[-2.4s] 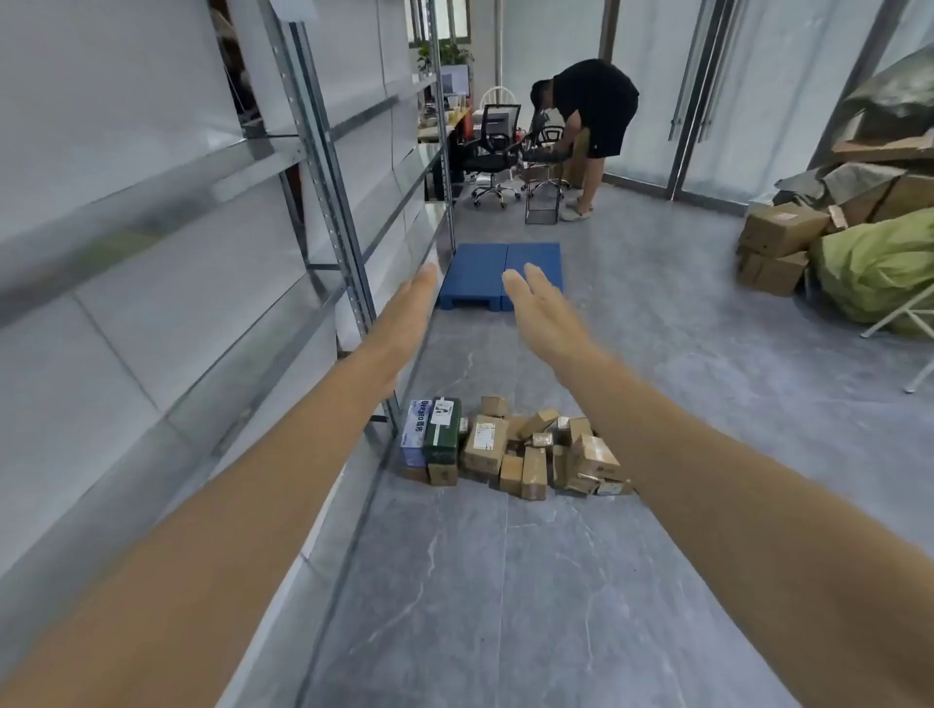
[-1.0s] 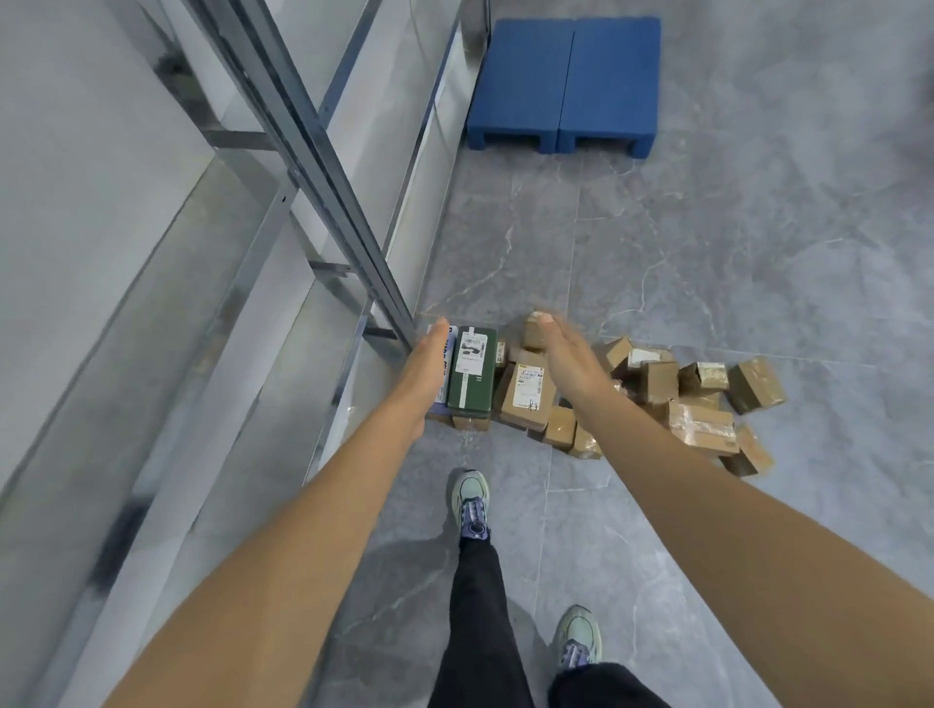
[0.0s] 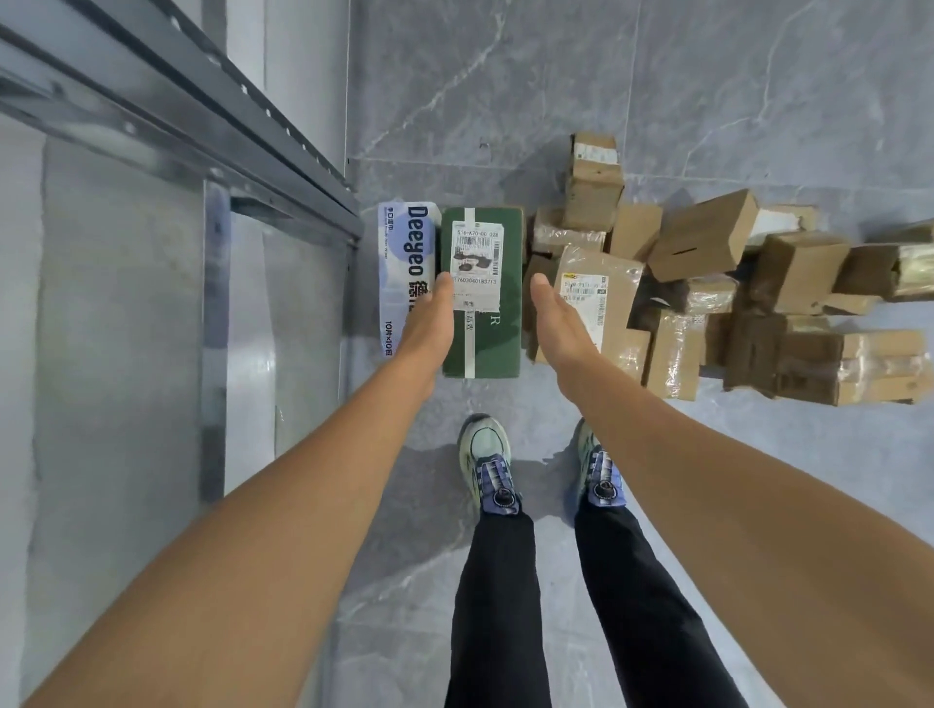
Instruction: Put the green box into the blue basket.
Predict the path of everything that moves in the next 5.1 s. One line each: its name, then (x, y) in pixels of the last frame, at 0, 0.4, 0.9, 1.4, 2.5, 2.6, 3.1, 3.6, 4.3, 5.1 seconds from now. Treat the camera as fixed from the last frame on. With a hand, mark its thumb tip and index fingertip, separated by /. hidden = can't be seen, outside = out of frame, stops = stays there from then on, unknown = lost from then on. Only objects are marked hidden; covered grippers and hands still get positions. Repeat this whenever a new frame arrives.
green box with white label: (482, 292) (485, 289) (490, 296) (489, 231) hidden hidden hidden hidden hidden outside
left hand: (445, 275)/(467, 288) (454, 269)/(482, 292) (461, 268)/(475, 285) (405, 229)/(460, 230) unknown
right hand: (539, 275)/(536, 287) (529, 273)/(498, 298) (532, 279)/(510, 294) (608, 151)/(533, 212) unknown

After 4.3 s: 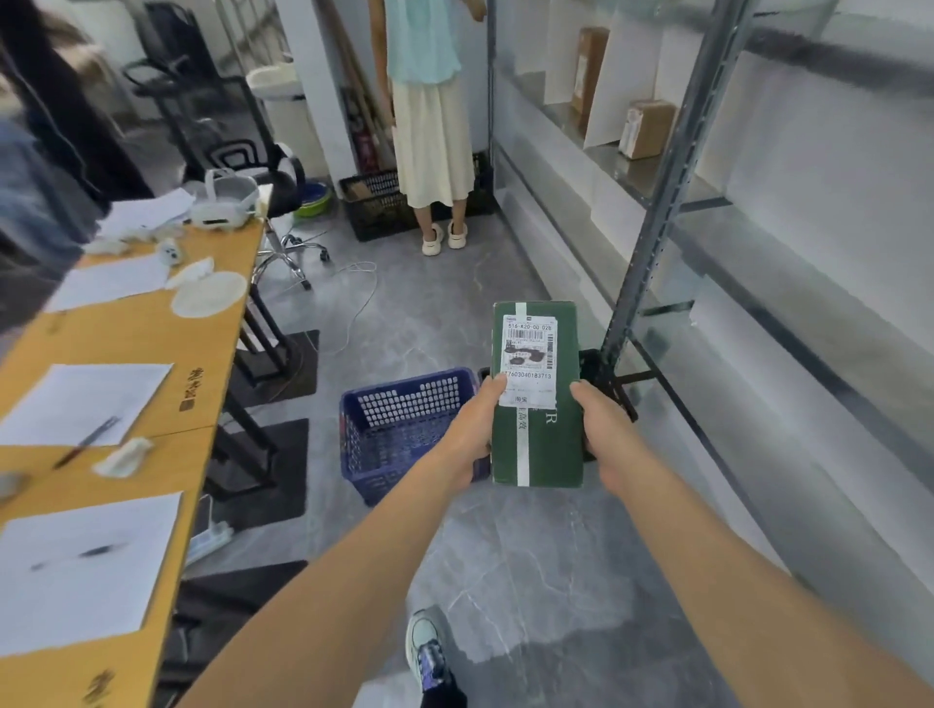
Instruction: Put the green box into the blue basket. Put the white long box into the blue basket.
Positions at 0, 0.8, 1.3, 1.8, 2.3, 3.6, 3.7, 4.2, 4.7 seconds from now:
green box with white label: (536, 394) (379, 361) (374, 371) (373, 414) (379, 438) (375, 444) (375, 444) (372, 453) (372, 453)
left hand: (503, 379)/(529, 396) (344, 341)/(364, 355) (347, 353)/(363, 359) (352, 392)/(358, 409) (366, 426)/(357, 437) (374, 434)/(372, 442) (373, 433)/(371, 442) (370, 404)/(371, 414) (381, 323)/(381, 335)
right hand: (574, 391)/(550, 395) (395, 352)/(384, 348) (388, 360)/(380, 354) (383, 408)/(377, 405) (387, 434)/(381, 429) (381, 427)/(383, 435) (384, 428)/(385, 435) (390, 400)/(392, 405) (412, 314)/(417, 322)

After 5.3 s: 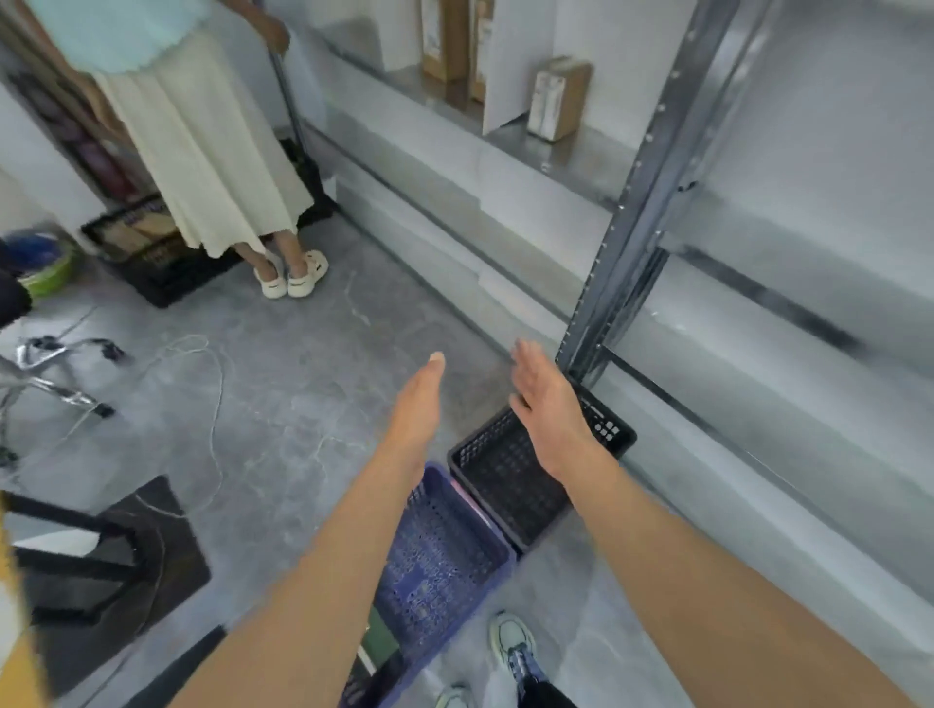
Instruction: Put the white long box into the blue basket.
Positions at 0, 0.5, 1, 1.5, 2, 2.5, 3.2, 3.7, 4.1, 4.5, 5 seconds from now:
left hand: (439, 353)/(439, 360) (718, 397)/(688, 396) outside unknown
right hand: (531, 347)/(520, 339) (885, 425)/(837, 401) outside unknown

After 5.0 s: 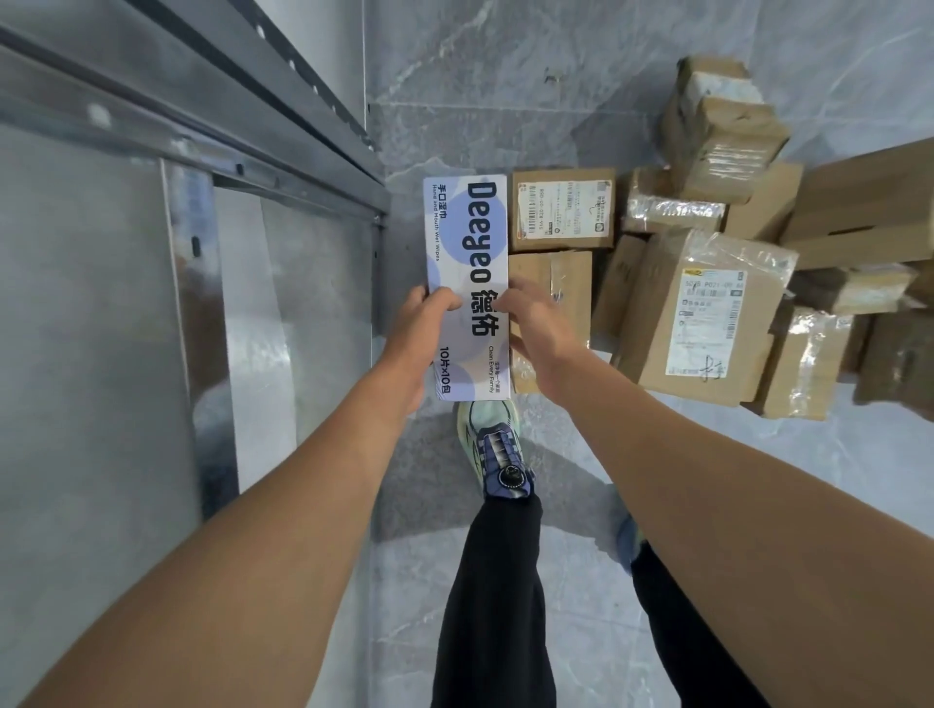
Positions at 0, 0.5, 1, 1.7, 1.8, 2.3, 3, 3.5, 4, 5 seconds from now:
long white and blue Deeyeo box: (468, 288) (509, 294) hidden hidden hidden hidden hidden outside outside outside
left hand: (458, 301)/(455, 302) (510, 349)/(514, 328) unknown
right hand: (495, 308)/(482, 292) (583, 351)/(530, 299) unknown

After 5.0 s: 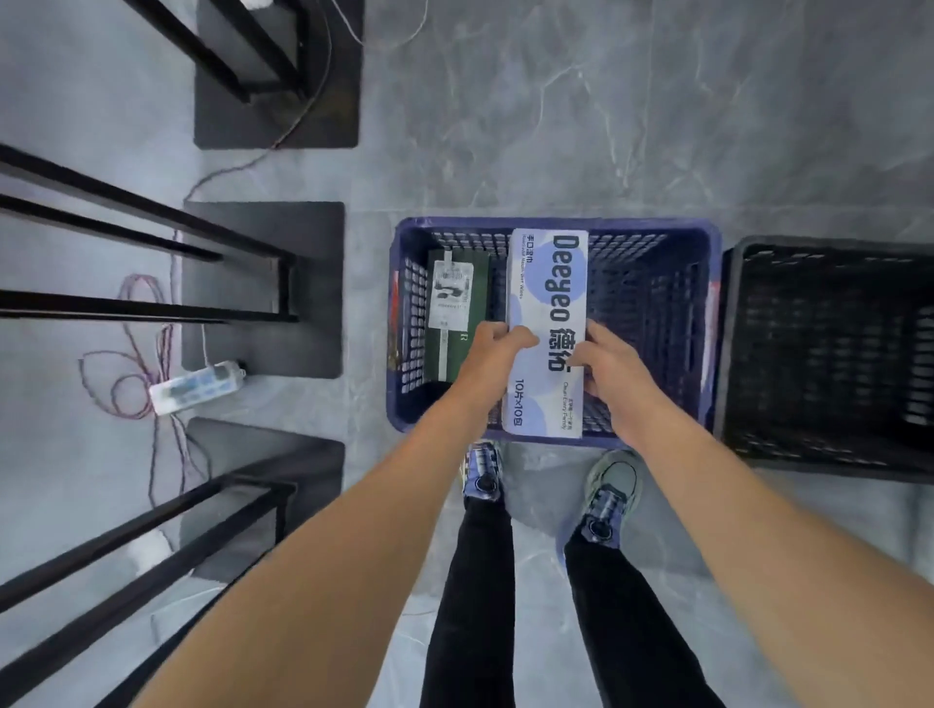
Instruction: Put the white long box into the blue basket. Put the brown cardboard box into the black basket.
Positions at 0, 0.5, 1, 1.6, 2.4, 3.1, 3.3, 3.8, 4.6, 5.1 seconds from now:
long white and blue Deeyeo box: (546, 333) (514, 321) (510, 316) (512, 315) (509, 330) (509, 330) hidden hidden hidden hidden
left hand: (539, 337)/(522, 338) (510, 314)/(497, 315) (508, 324)/(491, 315) (516, 329)/(510, 330) (744, 225)/(708, 224) unknown
right hand: (572, 366)/(553, 333) (525, 344)/(514, 320) (520, 340)/(509, 310) (528, 338)/(513, 318) (848, 228)/(830, 199) unknown

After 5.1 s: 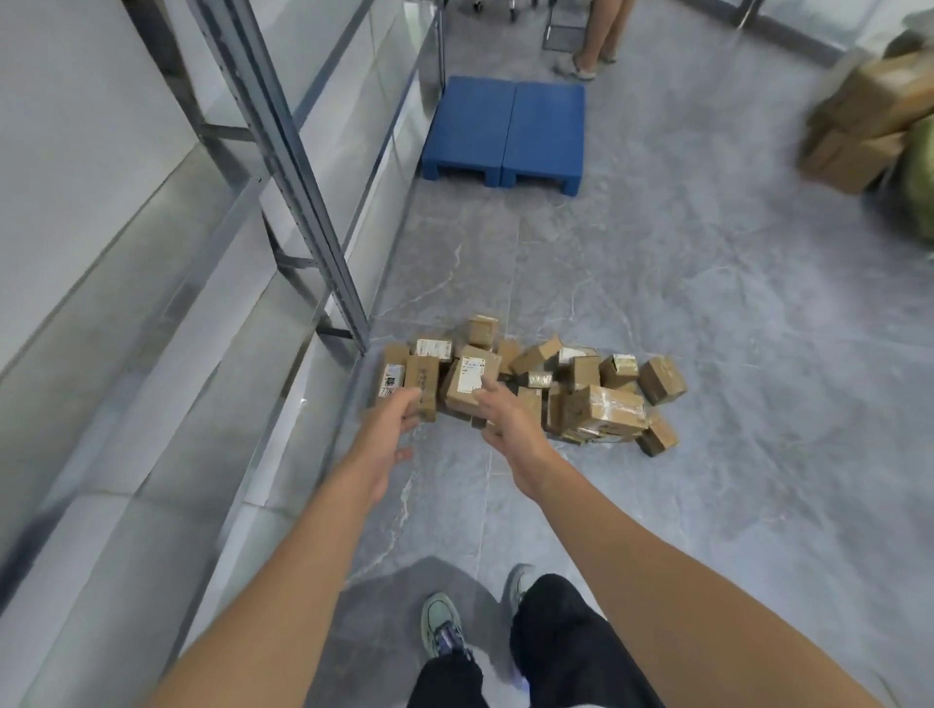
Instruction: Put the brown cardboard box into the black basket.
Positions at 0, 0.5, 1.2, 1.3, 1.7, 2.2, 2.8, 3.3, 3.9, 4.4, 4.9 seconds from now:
brown cardboard box with white label: (471, 380) (471, 380) (471, 380) (471, 380) (478, 382) (477, 381) (464, 304) (405, 251) (259, 410) outside outside
left hand: (421, 389)/(427, 392) (468, 320)/(463, 329) (472, 341)/(473, 349) (469, 345)/(471, 353) (471, 353)/(467, 364) (461, 345)/(466, 354) (444, 261)/(448, 273) (381, 218)/(388, 214) (205, 432)/(227, 420) outside outside
right hand: (475, 393)/(481, 378) (521, 334)/(523, 336) (511, 347)/(514, 354) (505, 355)/(508, 362) (499, 358)/(496, 373) (500, 349)/(490, 360) (492, 249)/(478, 270) (435, 172)/(417, 209) (265, 309)/(259, 365) (10, 704)/outside outside

